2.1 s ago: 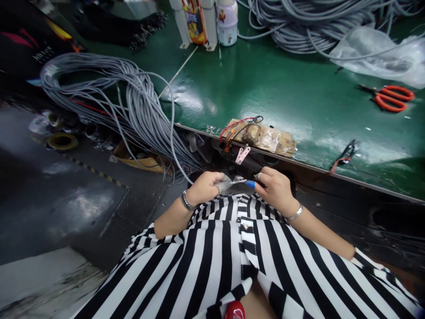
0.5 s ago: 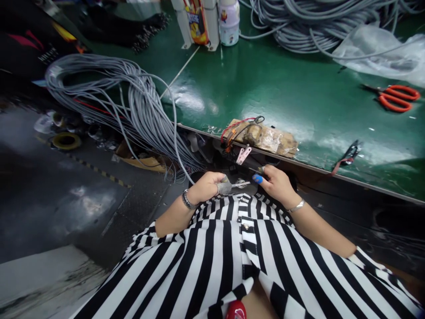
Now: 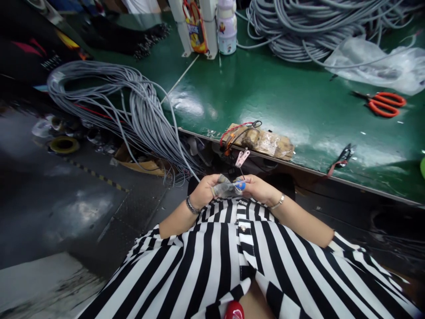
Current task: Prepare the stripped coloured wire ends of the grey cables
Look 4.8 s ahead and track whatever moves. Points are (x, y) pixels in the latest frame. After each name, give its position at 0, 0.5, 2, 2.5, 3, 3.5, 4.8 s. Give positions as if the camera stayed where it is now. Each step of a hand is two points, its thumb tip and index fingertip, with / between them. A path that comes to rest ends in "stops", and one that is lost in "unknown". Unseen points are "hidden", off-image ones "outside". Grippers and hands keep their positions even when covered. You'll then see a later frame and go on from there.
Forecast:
grey cable with stripped wire ends: (231, 186) (219, 180) (231, 198) (232, 170) (235, 170) (234, 175) (236, 171)
left hand: (229, 184)/(227, 187) (215, 181)/(217, 186) (230, 201)/(232, 201) (233, 173)/(233, 172) (237, 172)/(234, 174) (235, 179)/(232, 179) (237, 177)/(235, 176)
right hand: (236, 184)/(240, 189) (234, 184)/(230, 170) (237, 179)/(243, 188) (248, 153)/(241, 165) (246, 147)/(243, 159) (254, 150)/(246, 163) (251, 148)/(244, 162)

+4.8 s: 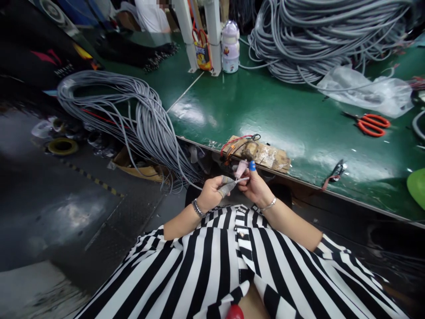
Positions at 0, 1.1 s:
grey cable with stripped wire ends: (235, 182) (228, 202)
left hand: (236, 187)/(234, 186) (228, 206)/(229, 202)
right hand: (250, 160)/(243, 173) (260, 188)/(263, 197)

